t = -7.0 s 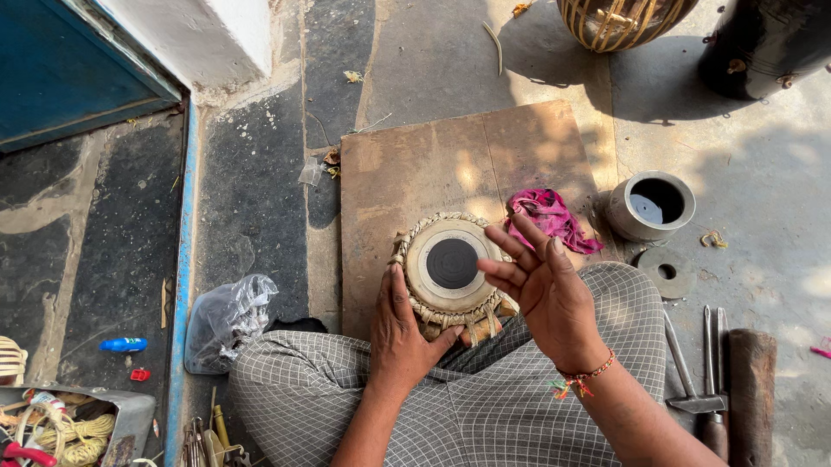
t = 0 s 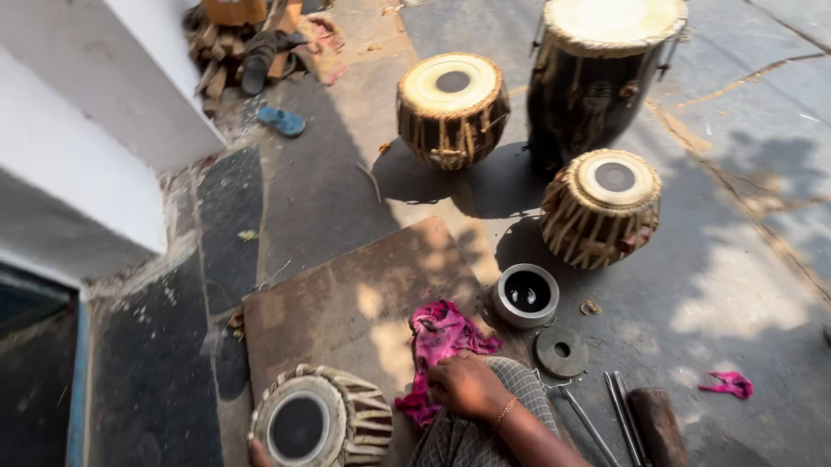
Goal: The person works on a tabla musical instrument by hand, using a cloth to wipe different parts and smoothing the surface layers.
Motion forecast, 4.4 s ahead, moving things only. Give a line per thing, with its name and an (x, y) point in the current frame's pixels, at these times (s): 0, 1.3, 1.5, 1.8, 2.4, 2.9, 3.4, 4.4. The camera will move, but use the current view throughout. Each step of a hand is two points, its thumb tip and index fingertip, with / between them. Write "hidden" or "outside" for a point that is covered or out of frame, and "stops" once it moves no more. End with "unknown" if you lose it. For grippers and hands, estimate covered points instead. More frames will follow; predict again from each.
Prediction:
small tabla with rough braided rim: hidden (312, 429) (324, 420) (333, 428) (319, 432) (320, 440) (322, 439) (320, 427)
large pink stained cloth: (441, 348) (441, 327) stops
right hand: (432, 393)/(432, 383) outside/(288, 443) outside/(302, 423) outside/(306, 451) (337, 421)/(314, 376) outside/(310, 453) outside/(286, 436) outside/(286, 444)

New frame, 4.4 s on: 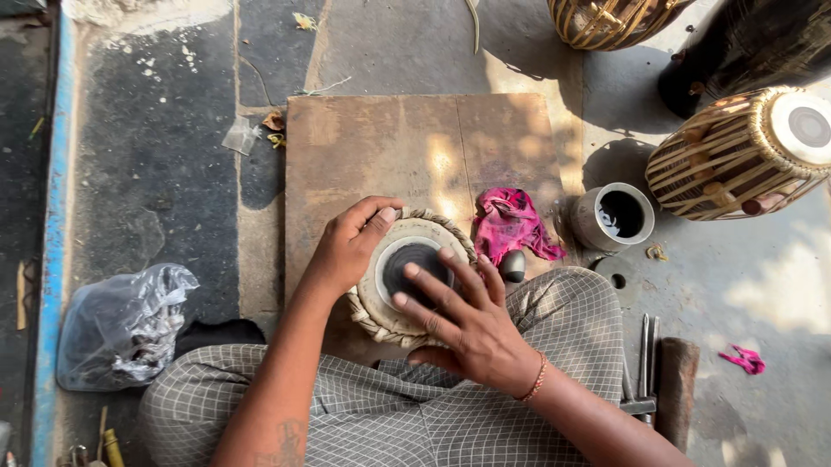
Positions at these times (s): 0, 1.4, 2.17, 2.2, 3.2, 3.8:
small tabla with rough braided rim: (412, 278) (415, 263) (404, 246) (404, 249) (399, 287) (396, 288)
large pink stained cloth: (512, 226) (512, 226) (512, 226) (512, 226) (593, 166) (542, 265)
left hand: (391, 212)/(399, 206) (389, 192)/(392, 193) (387, 173)/(382, 173) (387, 176)/(383, 176) (379, 214)/(386, 212) (379, 216)/(384, 217)
right hand: (422, 361)/(420, 285) (421, 365)/(440, 273) (474, 291)/(489, 217) (471, 297)/(484, 224) (629, 170)/(636, 168) (554, 264)/(554, 245)

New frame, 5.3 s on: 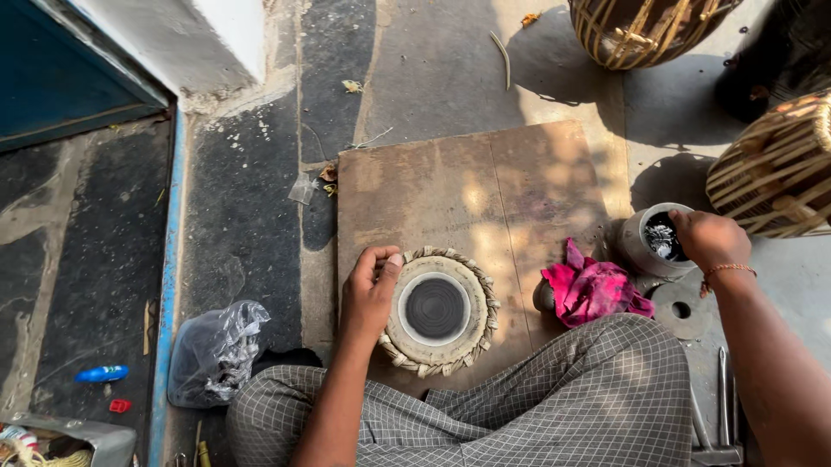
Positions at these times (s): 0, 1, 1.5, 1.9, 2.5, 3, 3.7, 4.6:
small tabla with rough braided rim: (435, 311) (444, 311) (444, 311) (444, 311) (456, 303) (446, 321) (450, 321) (453, 324)
tiny dark pink cloth scrap: (671, 221) (687, 232) (692, 229) (697, 272) (607, 240) (568, 229) (490, 245) (429, 293)
left hand: (398, 258)/(394, 253) (469, 387)/(451, 340) (457, 390)/(402, 333) (459, 398)/(450, 341) (440, 238)/(445, 234) (420, 227)/(446, 242) (426, 230)/(451, 246) (439, 250)/(448, 250)
right hand: (675, 218)/(682, 230) (690, 222)/(694, 222) (696, 223)/(701, 219) (705, 260)/(701, 244) (625, 249)/(614, 227) (584, 231)/(581, 224) (518, 255)/(513, 240) (458, 297)/(443, 283)

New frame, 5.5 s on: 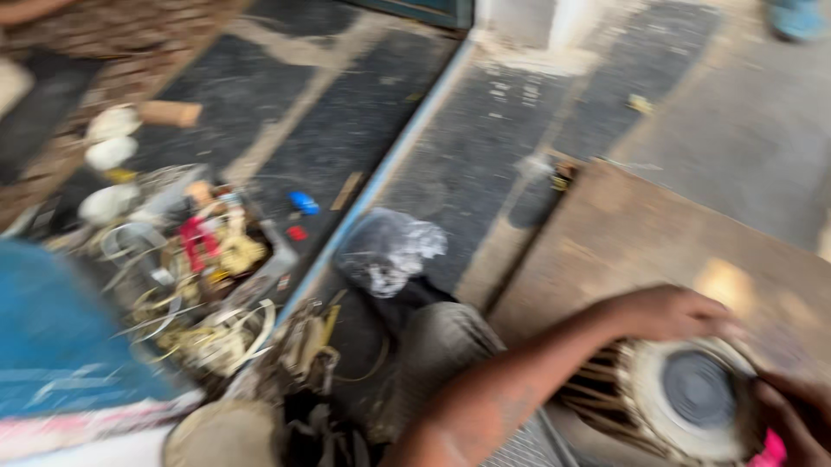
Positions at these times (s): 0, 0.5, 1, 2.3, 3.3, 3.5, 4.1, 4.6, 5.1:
small tabla with rough braided rim: (675, 393) (679, 367) (663, 406) (678, 395) (655, 383) (652, 381) (671, 380) (656, 376) (665, 373)
tiny dark pink cloth scrap: hidden hidden hidden hidden (710, 340) (721, 354) (747, 385) (700, 333) (705, 413)
left hand: (727, 333)/(733, 330) (749, 332)/(746, 343) (710, 334)/(708, 336) (732, 334)/(745, 333) (716, 307)/(717, 320) (712, 307)/(711, 321) (697, 296)/(680, 299) (713, 309)/(717, 318) (710, 302)/(693, 306)

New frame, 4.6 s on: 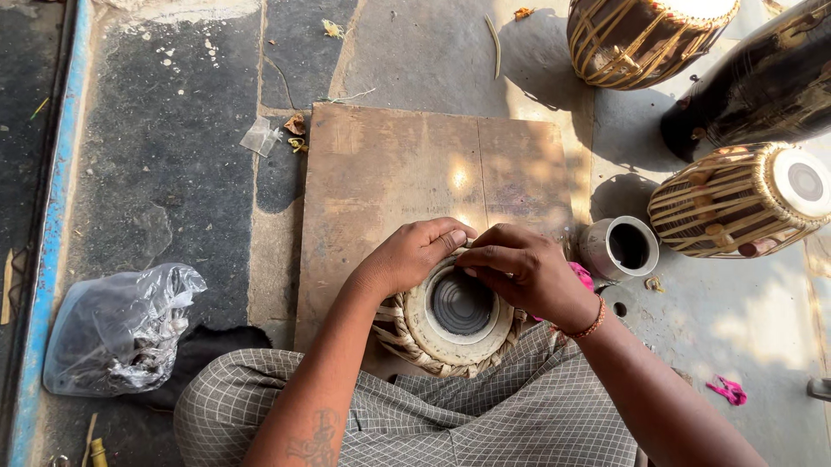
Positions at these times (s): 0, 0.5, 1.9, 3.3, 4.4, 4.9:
tiny dark pink cloth scrap: (461, 266) (492, 329) (492, 285) (635, 244) (450, 272) (488, 303)
left hand: (464, 233)/(472, 234) (461, 227)/(453, 232) (452, 229)/(443, 221) (461, 246)/(461, 235) (449, 235)/(446, 237) (447, 234)/(442, 240)
right hand: (473, 274)/(462, 260) (504, 331)/(501, 317) (497, 295)/(494, 282) (630, 238)/(630, 230) (460, 280)/(447, 266) (495, 315)/(487, 300)

